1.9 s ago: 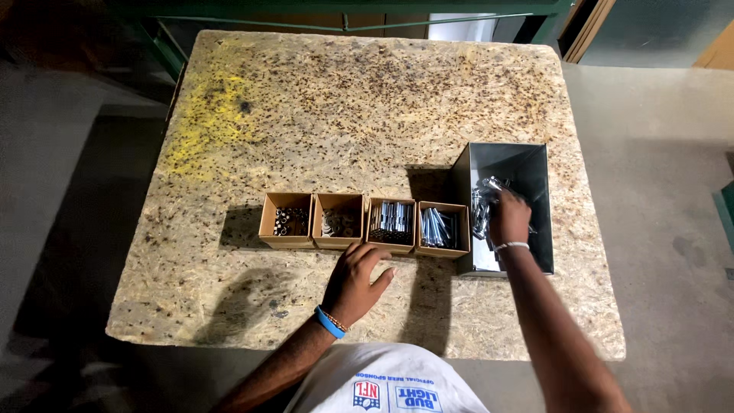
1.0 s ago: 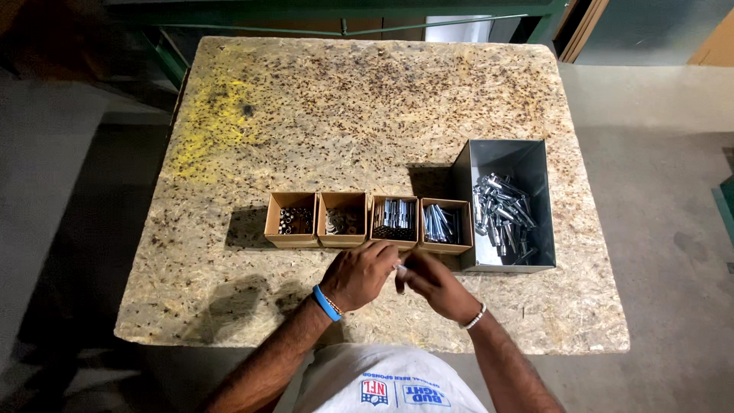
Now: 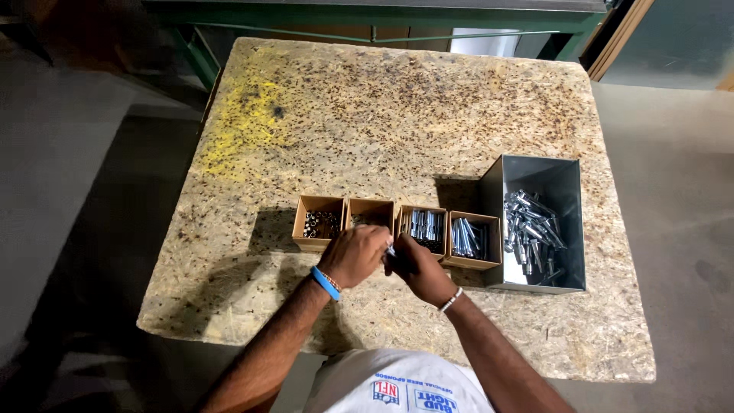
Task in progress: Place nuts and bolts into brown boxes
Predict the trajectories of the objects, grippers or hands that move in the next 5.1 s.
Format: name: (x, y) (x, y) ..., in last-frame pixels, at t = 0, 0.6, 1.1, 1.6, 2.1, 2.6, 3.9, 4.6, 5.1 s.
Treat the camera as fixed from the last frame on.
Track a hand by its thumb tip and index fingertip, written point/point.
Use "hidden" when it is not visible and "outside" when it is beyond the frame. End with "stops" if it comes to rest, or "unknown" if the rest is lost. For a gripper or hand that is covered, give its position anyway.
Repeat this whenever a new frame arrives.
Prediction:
steel anchor bolt: (390, 250) (373, 232) (367, 225) (366, 225) (384, 215) (382, 220) hidden hidden hidden
left hand: (381, 245)/(388, 248) (367, 224)/(360, 236) (363, 212)/(355, 237) (360, 205)/(354, 231) (327, 217)/(325, 210) (344, 221)/(344, 210) (441, 220)/(432, 228) (423, 261)/(422, 274) (427, 256)/(427, 271)
right hand: (384, 265)/(391, 257) (376, 246)/(371, 235) (372, 233)/(367, 225) (370, 234)/(368, 226) (381, 227)/(381, 212) (376, 226)/(378, 221) (470, 242)/(473, 233) (540, 246)/(542, 239) (530, 232)/(533, 231)

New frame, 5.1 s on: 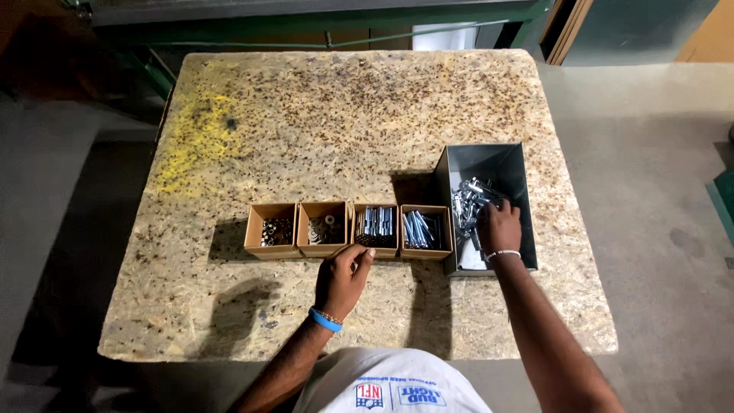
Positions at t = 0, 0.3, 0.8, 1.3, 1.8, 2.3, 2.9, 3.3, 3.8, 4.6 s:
steel anchor bolt: (486, 203) (484, 205) (414, 237) (390, 262) (380, 264) (374, 260) (371, 254) (364, 231) (342, 216) (385, 244)
left hand: (367, 248)/(370, 263) (374, 247)/(374, 261) (383, 251)/(386, 243) (381, 260)/(381, 255) (369, 255)/(375, 253) (365, 252)/(371, 253) (354, 247)/(361, 252) (326, 228)/(329, 230) (283, 230)/(282, 222) (362, 219)/(360, 224)
right hand: (483, 214)/(487, 214) (477, 228)/(476, 218) (427, 246)/(417, 228) (390, 261)/(385, 268) (378, 275)/(381, 257) (380, 259)/(378, 262) (374, 263)/(374, 253) (362, 243)/(360, 228) (332, 222)/(328, 214) (384, 263)/(386, 240)

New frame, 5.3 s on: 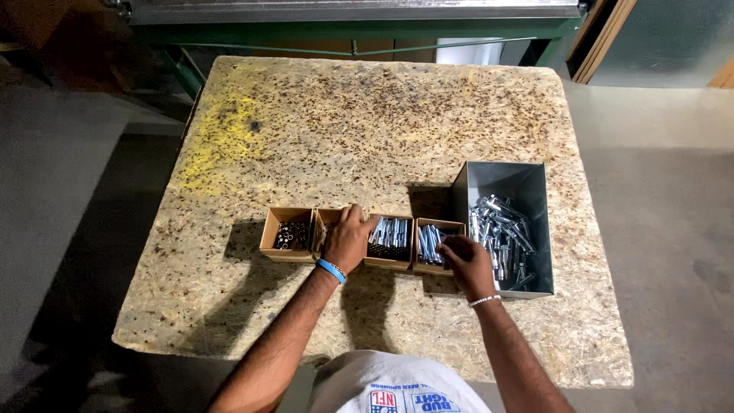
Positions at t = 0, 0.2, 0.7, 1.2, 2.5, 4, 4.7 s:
steel anchor bolt: hidden hidden hidden hidden (516, 234) (375, 283) (366, 274)
left hand: (364, 232)/(373, 222) (366, 236)/(378, 226) (374, 247)/(375, 225) (381, 245)/(375, 221) (380, 273)/(375, 273) (364, 273)/(371, 276) (330, 248)/(330, 251)
right hand: (438, 249)/(441, 242) (432, 246)/(437, 238) (442, 242)/(447, 237) (443, 234)/(444, 226) (515, 248)/(508, 241) (381, 287)/(372, 282) (368, 278)/(360, 280)

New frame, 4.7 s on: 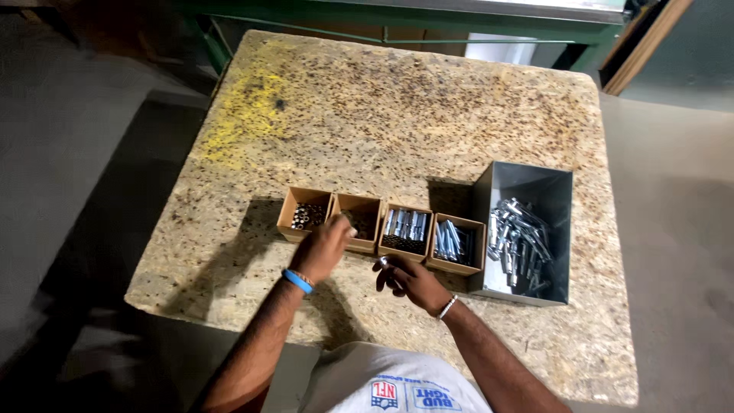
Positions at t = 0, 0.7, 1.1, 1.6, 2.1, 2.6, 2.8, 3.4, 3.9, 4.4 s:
steel anchor bolt: (383, 263) (374, 232) (403, 257) (444, 259) (480, 239) hidden hidden hidden hidden hidden
steel anchor bolt: hidden hidden hidden hidden hidden hidden hidden hidden (532, 240) (418, 270)
steel anchor sleeve: hidden hidden (395, 243) (399, 218) hidden hidden hidden hidden hidden hidden
left hand: (350, 233)/(349, 235) (340, 226)/(341, 227) (403, 247)/(399, 249) (401, 223)/(394, 215) (387, 238)/(394, 216) (406, 231)/(398, 217) (415, 234)/(404, 234) (414, 265)/(399, 265) (413, 273)/(399, 274) (411, 266)/(416, 259)
right hand: (385, 267)/(376, 268) (368, 240)/(372, 241) (395, 275)/(399, 254) (438, 263)/(443, 252) (476, 236)/(485, 230) (470, 243)/(472, 226) (468, 237)/(466, 227) (525, 246)/(533, 238) (524, 239)/(533, 231) (429, 272)/(417, 272)

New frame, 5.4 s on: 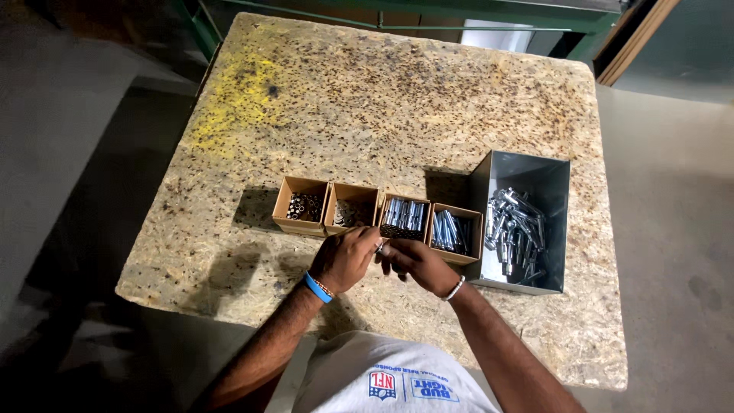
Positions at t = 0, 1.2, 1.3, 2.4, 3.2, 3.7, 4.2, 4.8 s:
steel anchor bolt: (381, 248) (358, 227) (358, 226) (396, 245) (455, 248) hidden hidden hidden
steel anchor sleeve: hidden hidden hidden (386, 234) (398, 207) hidden hidden hidden
left hand: (374, 243)/(380, 239) (344, 215)/(338, 237) (339, 214)/(336, 234) (392, 241)/(387, 241) (390, 223)/(392, 220) (406, 242)/(404, 249) (405, 251)/(403, 261) (400, 259)/(398, 266)
right hand: (387, 247)/(379, 257) (358, 238)/(361, 214) (362, 237)/(364, 216) (387, 252)/(388, 228) (445, 252)/(454, 244) (479, 232)/(473, 222) (527, 247)/(530, 246) (528, 234)/(532, 235)

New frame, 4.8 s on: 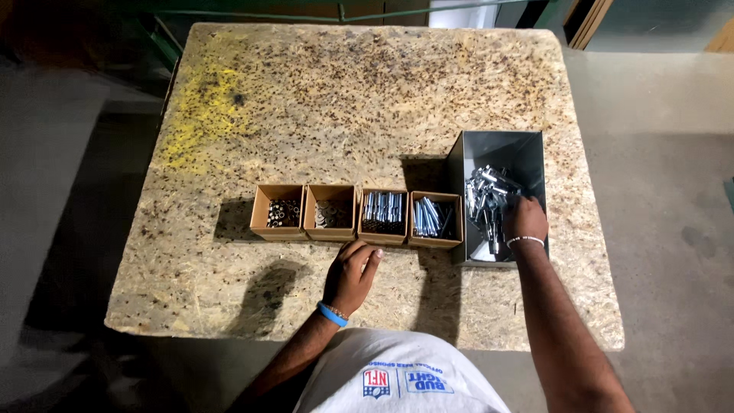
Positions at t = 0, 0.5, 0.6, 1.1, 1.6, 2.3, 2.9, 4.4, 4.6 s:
steel anchor bolt: hidden hidden (516, 198) (406, 241) (384, 259) (364, 245) (363, 243) (347, 217) (359, 236)
left hand: (378, 250)/(379, 257) (385, 251)/(383, 257) (382, 250)/(381, 257) (384, 239)/(383, 239) (372, 254)/(377, 245) (353, 240)/(355, 245) (350, 233)/(350, 244) (309, 217)/(308, 216) (360, 235)/(362, 240)
right hand: (509, 208)/(514, 208) (516, 205)/(520, 202) (518, 205)/(520, 201) (420, 246)/(415, 238) (386, 254)/(377, 261) (360, 261)/(366, 246) (363, 248)/(361, 251) (345, 224)/(348, 225) (359, 245)/(352, 225)

